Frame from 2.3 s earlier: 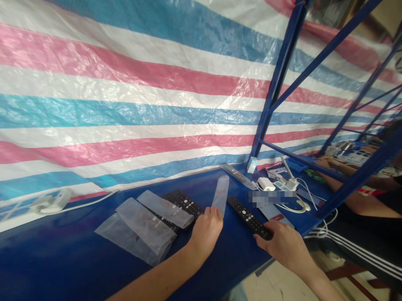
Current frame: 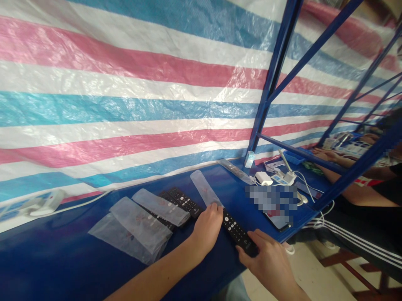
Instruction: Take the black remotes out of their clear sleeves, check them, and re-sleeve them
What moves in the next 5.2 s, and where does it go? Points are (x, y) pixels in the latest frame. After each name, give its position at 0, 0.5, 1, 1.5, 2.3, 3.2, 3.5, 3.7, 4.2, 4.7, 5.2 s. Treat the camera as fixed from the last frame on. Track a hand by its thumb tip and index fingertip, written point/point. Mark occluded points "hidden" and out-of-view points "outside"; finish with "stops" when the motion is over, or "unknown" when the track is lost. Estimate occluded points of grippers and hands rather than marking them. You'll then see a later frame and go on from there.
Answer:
black remote control: (236, 232) (224, 219) (214, 204) (210, 200) (217, 176) stops
black remote control: (187, 204) (187, 204) (187, 204) (187, 204) (187, 204) (192, 201) (205, 201) (213, 206) (230, 233) (224, 238) (210, 224)
clear plastic sleeve: (205, 189) (209, 195) (213, 200) (213, 201) (225, 176) stops
clear plastic sleeve: (161, 207) (161, 207) (161, 207) (150, 203) (151, 204) (156, 200) (183, 194) (183, 192) (183, 193) (182, 193) (187, 197)
left hand: (215, 214)/(220, 213) (219, 218)/(226, 218) (228, 225)/(229, 228) (188, 214)/(185, 215) (179, 219)/(180, 217) (178, 216)/(183, 217) (192, 214)/(197, 213) (191, 211)/(197, 210) (195, 207)/(195, 212) (194, 212)/(198, 213) (208, 225)/(211, 226)
right hand: (243, 244)/(246, 242) (237, 241)/(237, 228) (237, 221)/(235, 222) (213, 206)/(222, 207) (199, 202)/(207, 198) (203, 211)/(208, 208) (210, 213)/(218, 210) (220, 218)/(228, 221) (246, 255)/(256, 260) (240, 263)/(247, 263) (216, 239)/(223, 240)

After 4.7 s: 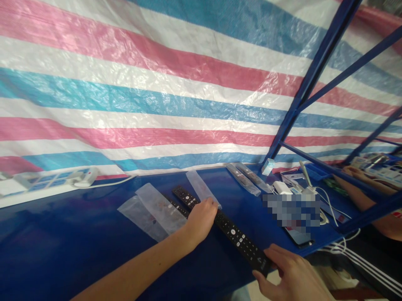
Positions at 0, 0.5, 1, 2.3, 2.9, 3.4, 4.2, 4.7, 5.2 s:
black remote control: (241, 240) (226, 223) (214, 207) (228, 179) stops
black remote control: (187, 199) (187, 199) (187, 199) (187, 199) (186, 204) (224, 218) (235, 239) (223, 229) (213, 218)
clear plastic sleeve: (202, 188) (206, 193) (212, 203) (228, 179) (231, 182) stops
clear plastic sleeve: (160, 208) (160, 208) (160, 208) (152, 205) (153, 205) (196, 193) (200, 190) (195, 191) (194, 194)
left hand: (212, 208)/(215, 211) (224, 224)/(227, 225) (231, 236)/(236, 236) (182, 225)/(179, 224) (169, 231)/(171, 231) (194, 215)/(200, 214) (202, 212)/(206, 214) (213, 221)/(216, 222) (212, 222)/(216, 221)
right hand: (257, 268)/(263, 270) (232, 240)/(239, 242) (240, 224)/(235, 225) (228, 183)/(235, 181) (201, 214)/(207, 213) (234, 230)/(240, 232) (253, 265)/(258, 269) (233, 245)/(238, 249) (231, 235)/(239, 238)

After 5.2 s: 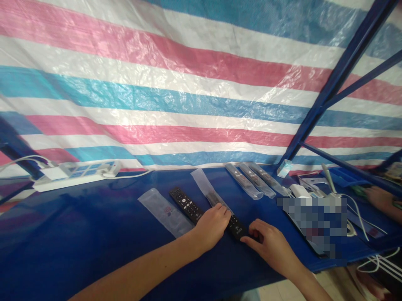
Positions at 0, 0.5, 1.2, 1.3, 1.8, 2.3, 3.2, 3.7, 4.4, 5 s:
black remote control: (226, 216) (217, 202) (214, 198) (213, 196) (227, 176) (234, 180) stops
black remote control: (187, 206) (187, 206) (187, 206) (187, 206) (187, 206) (187, 206) (226, 211) (237, 240) (221, 232) (201, 208)
clear plastic sleeve: (208, 190) (215, 199) (215, 200) (214, 197) (227, 176) (235, 181) stops
clear plastic sleeve: (165, 213) (165, 213) (160, 209) (159, 209) (158, 207) (159, 207) (191, 197) (194, 192) (188, 191) (192, 192)
left hand: (225, 219)/(228, 219) (233, 230)/(236, 230) (192, 227)/(189, 229) (192, 227)/(189, 229) (184, 229)/(184, 232) (183, 229)/(183, 233) (191, 225)/(201, 222) (201, 212)/(201, 218) (203, 222)/(211, 221) (203, 218)/(207, 221)
right hand: (243, 235)/(252, 238) (238, 217)/(235, 221) (212, 208)/(222, 205) (215, 204)/(223, 202) (228, 182)/(235, 182) (214, 189)/(223, 187) (235, 227)/(244, 228) (255, 264)/(264, 268) (230, 246)/(236, 247) (214, 226)/(222, 228)

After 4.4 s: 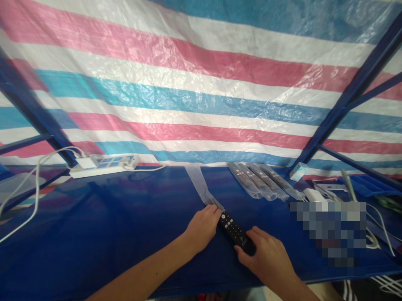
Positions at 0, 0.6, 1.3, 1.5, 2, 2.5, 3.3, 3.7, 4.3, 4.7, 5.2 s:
black remote control: (232, 227) (214, 204) (207, 193) (213, 185) (225, 182) (225, 181) (225, 182) (224, 180) (223, 179) (226, 177) (226, 177)
clear plastic sleeve: (201, 186) (206, 188) (206, 192) (213, 185) (225, 182) (225, 181) (225, 182) (224, 181) (223, 180) (226, 178) (226, 178)
left hand: (214, 217)/(221, 217) (214, 213)/(217, 216) (233, 247)/(225, 248) (232, 244)/(224, 245) (228, 233)/(222, 234) (226, 229)/(221, 232) (220, 213)/(216, 216) (219, 213)/(216, 217) (218, 215)/(214, 221) stops
right hand: (240, 242)/(246, 244) (224, 221)/(232, 224) (205, 202)/(216, 200) (215, 192)/(223, 192) (222, 187)/(233, 187) (223, 187)/(232, 188) (223, 188)/(232, 187) (223, 187)/(231, 187) (225, 186)/(232, 186) stops

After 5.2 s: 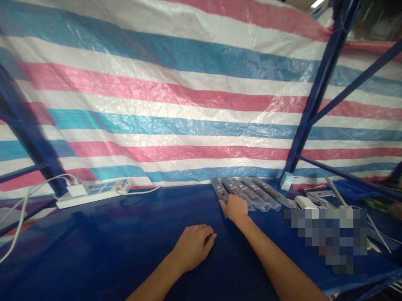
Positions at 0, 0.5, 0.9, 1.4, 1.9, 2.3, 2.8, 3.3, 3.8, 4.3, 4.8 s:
black remote control: (220, 192) (203, 212) (196, 221) (199, 223) (197, 220) (203, 215) (210, 220) (214, 218) (193, 223) stops
clear plastic sleeve: (220, 193) (203, 214) (198, 225) (201, 225) (198, 220) (204, 211) (203, 197) (179, 215) (184, 241) stops
left hand: (215, 233)/(212, 243) (188, 210)/(188, 205) (177, 202)/(179, 206) (174, 201)/(178, 203) (174, 196)/(177, 199) (185, 176)/(183, 179) (190, 162)/(188, 166) (155, 186)/(149, 191) (168, 207)/(165, 215) (163, 202)/(162, 205) (164, 204)/(165, 208)
right hand: (222, 200)/(229, 199) (206, 221)/(214, 220) (200, 235)/(209, 233) (216, 222)/(224, 232) (221, 220)/(229, 234) (221, 225)/(225, 232) (217, 242)/(224, 238) (221, 233)/(228, 232) (197, 235)/(207, 234) (234, 195)/(242, 195) (233, 194)/(239, 193)

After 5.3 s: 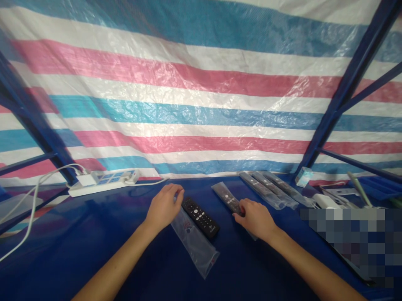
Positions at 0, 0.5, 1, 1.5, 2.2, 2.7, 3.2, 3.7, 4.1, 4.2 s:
black remote control: (263, 190) (263, 190) (263, 190) (263, 190) (263, 190) (263, 190) (263, 190) (257, 188) (238, 210) (236, 214)
black remote control: (232, 204) (230, 208) (230, 209) (229, 200) (234, 204) (230, 212) (211, 209) stops
clear plastic sleeve: (264, 191) (264, 191) (264, 191) (264, 191) (264, 191) (264, 191) (264, 191) (257, 188) (238, 210) (236, 214)
clear plastic sleeve: (233, 206) (235, 213) (232, 212) (229, 197) (236, 174) (191, 186) (198, 213) (200, 208) (207, 212) (207, 212)
left hand: (183, 190)/(184, 192) (209, 189)/(209, 193) (212, 188)/(209, 193) (212, 167)/(213, 169) (237, 141)/(236, 148) (162, 156)/(160, 162) (172, 196)/(172, 198) (173, 195)/(173, 194) (200, 187)/(200, 187) (211, 186)/(210, 186)
right hand: (236, 212)/(242, 213) (252, 207)/(256, 217) (250, 212)/(254, 223) (252, 209)/(255, 219) (237, 224)/(237, 212) (238, 222)/(244, 224) (229, 216)/(233, 209) (252, 190)/(257, 190) (240, 220)/(249, 221) (238, 226)/(247, 226)

